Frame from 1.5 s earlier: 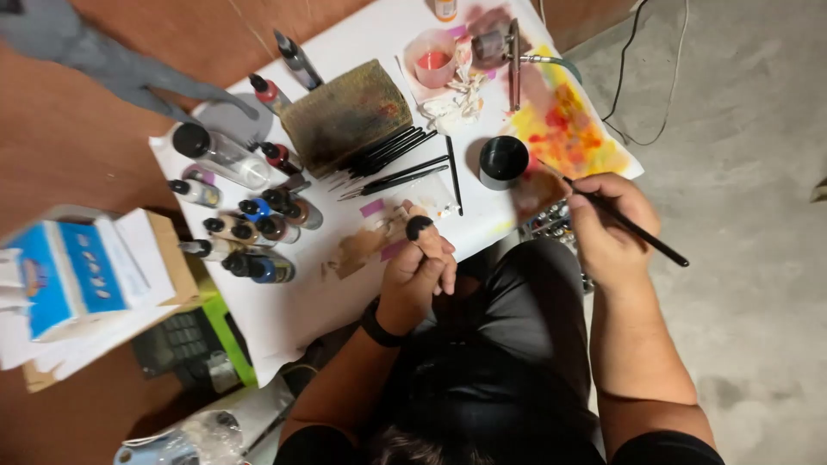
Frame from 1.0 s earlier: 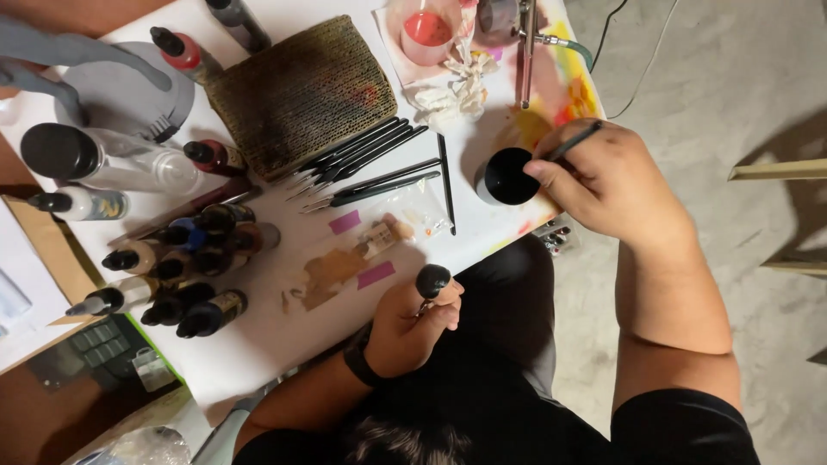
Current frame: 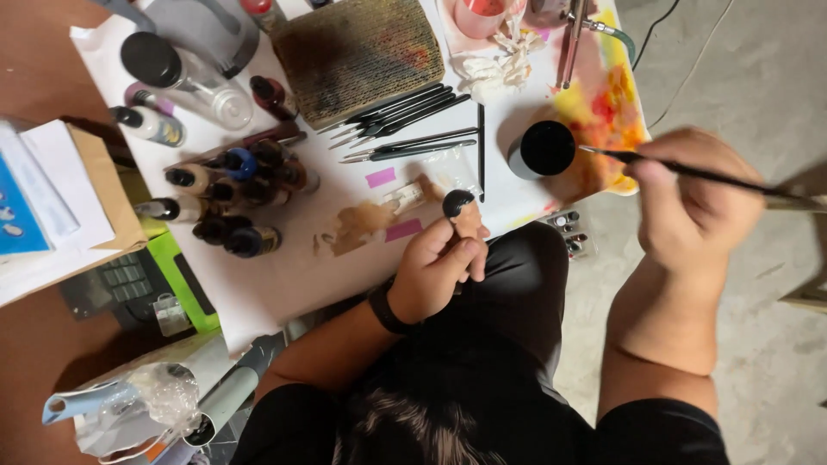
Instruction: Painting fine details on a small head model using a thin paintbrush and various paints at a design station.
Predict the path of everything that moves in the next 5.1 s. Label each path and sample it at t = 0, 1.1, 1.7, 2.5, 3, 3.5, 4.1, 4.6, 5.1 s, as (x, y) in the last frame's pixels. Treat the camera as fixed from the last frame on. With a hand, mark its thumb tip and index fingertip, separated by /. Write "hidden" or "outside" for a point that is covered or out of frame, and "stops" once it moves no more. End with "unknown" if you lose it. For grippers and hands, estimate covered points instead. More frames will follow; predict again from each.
thin black paintbrush: (698, 173) outside outside outside outside outside outside outside outside
small head model on a stick: (463, 213) (551, 301) (548, 318) (543, 320) (539, 315) (538, 312) (540, 325) (539, 325) (539, 334)
left hand: (473, 240)/(471, 257) (561, 316)/(605, 324) (557, 322)/(592, 337) (552, 321)/(593, 329) (565, 333)/(588, 314) (562, 325)/(585, 307) (556, 323)/(585, 320) (557, 325)/(586, 325) (555, 331)/(588, 333)
right hand: (639, 156)/(637, 158) (572, 459)/(579, 443) outside/(567, 464) outside outside/(553, 450) (540, 460)/(552, 443) (543, 456)/(553, 438) (538, 460)/(550, 441) (533, 452)/(542, 432)

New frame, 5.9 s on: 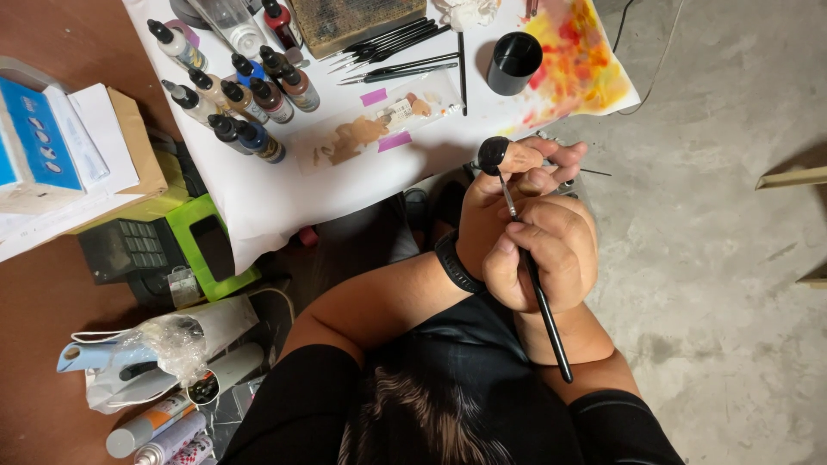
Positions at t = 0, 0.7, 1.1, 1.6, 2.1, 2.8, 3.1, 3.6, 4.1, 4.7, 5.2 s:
thin black paintbrush: (535, 279) (534, 278) (535, 279) (534, 279) (534, 279) (534, 280) (534, 280) (535, 279) (535, 278) (533, 278) (565, 297)
small head model on a stick: (508, 156) (507, 156) (507, 157) (507, 157) (507, 158) (505, 158) (505, 158) (505, 157) (505, 158) (504, 158) (477, 146)
left hand: (522, 153)/(547, 145) (523, 152)/(548, 142) (521, 153)/(546, 142) (519, 154)/(547, 142) (522, 151)/(549, 140) (523, 158)/(544, 149) (521, 158)/(544, 149) (520, 155)/(547, 148) (519, 157)/(545, 148) (517, 153)/(544, 144) (508, 161)/(523, 145)
right hand: (503, 240)/(512, 230) (502, 239)/(511, 229) (503, 239)/(512, 229) (502, 239)/(511, 229) (501, 240)/(511, 230) (503, 243)/(512, 233) (503, 241)/(513, 231) (503, 240)/(513, 229) (503, 242)/(513, 231) (501, 241)/(511, 230) (549, 267)/(548, 236)

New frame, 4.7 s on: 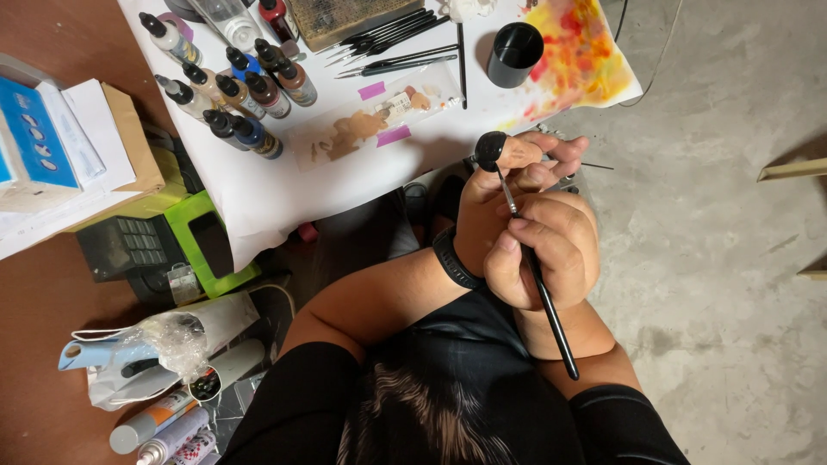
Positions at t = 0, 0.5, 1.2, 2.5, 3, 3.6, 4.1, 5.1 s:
thin black paintbrush: (538, 275) (569, 294) (560, 177) (521, 189) (507, 184) (588, 236) (639, 241) (629, 265)
small head model on a stick: (507, 152) (479, 140) (462, 142) (448, 239) (443, 240) (438, 203) (474, 224) (479, 228)
left hand: (520, 146)/(548, 137) (511, 155)/(526, 139) (494, 155)/(505, 133) (458, 210)/(453, 236) (458, 206)/(450, 230) (431, 166)/(461, 185) (475, 184)/(500, 205) (487, 193)/(505, 210)
right hand: (504, 237)/(515, 226) (553, 264)/(552, 233) (521, 150)/(531, 163) (481, 190)/(481, 196) (467, 190)/(466, 192) (559, 239)/(564, 216) (588, 259)/(579, 242) (564, 271)/(560, 258)

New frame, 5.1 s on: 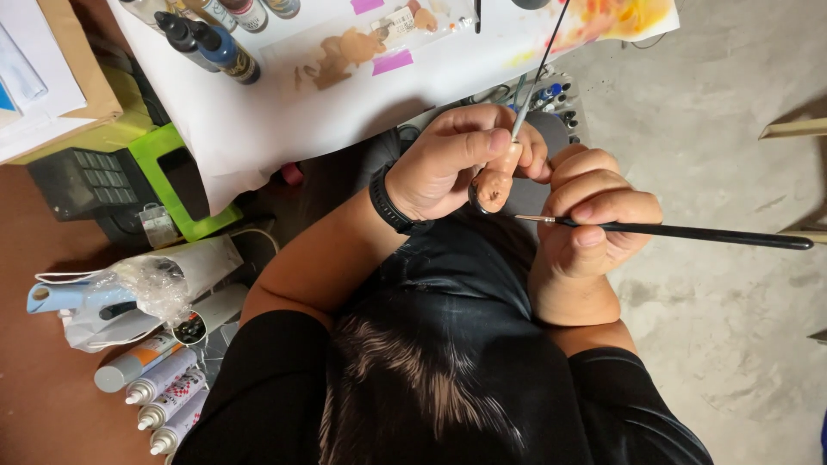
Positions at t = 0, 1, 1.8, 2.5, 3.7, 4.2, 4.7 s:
thin black paintbrush: (662, 230) (650, 228) (646, 226) (645, 222) stops
left hand: (508, 140)/(525, 160) (505, 135)/(510, 161) (502, 131)/(505, 160) (502, 127)/(503, 160) (501, 128)/(517, 154) stops
right hand: (587, 234)/(581, 218) (576, 228)/(575, 214) (573, 228)/(571, 212) (573, 226)/(571, 210) (569, 223)/(569, 208) stops

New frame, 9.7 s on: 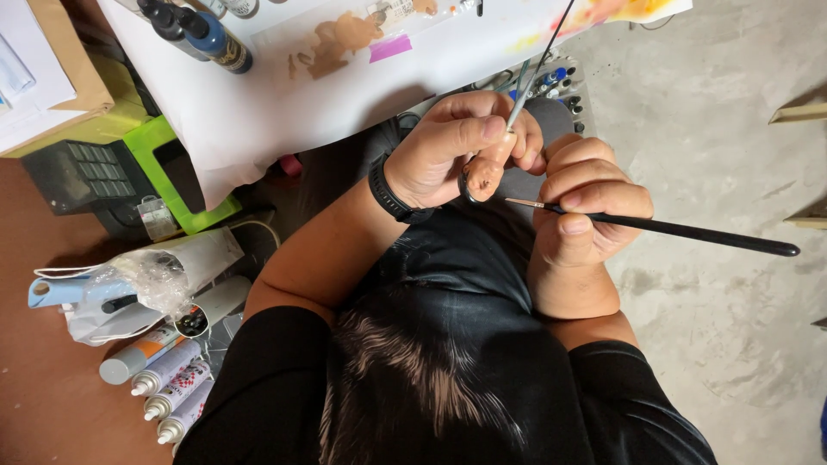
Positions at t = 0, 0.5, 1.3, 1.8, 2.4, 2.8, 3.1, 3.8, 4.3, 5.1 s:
thin black paintbrush: (647, 226) (648, 227) (644, 226) (649, 224) (661, 235) (650, 239) (646, 239) (642, 238) (643, 236) (646, 232)
left hand: (504, 125)/(515, 153) (505, 128)/(515, 153) (500, 125)/(511, 150) (499, 121)/(511, 149) (505, 152)/(488, 186) (507, 150)/(519, 170) (507, 147)/(520, 168) (505, 147)/(518, 168) (504, 146)/(516, 168) (501, 144)/(479, 188)
right hand: (570, 222)/(569, 206) (570, 222)/(570, 206) (567, 221)/(566, 207) (568, 221)/(567, 206) (587, 237)/(586, 220) (565, 241)/(565, 223) (565, 239)/(562, 223) (562, 237)/(560, 220) (562, 234)/(560, 218) (570, 226)/(573, 213)

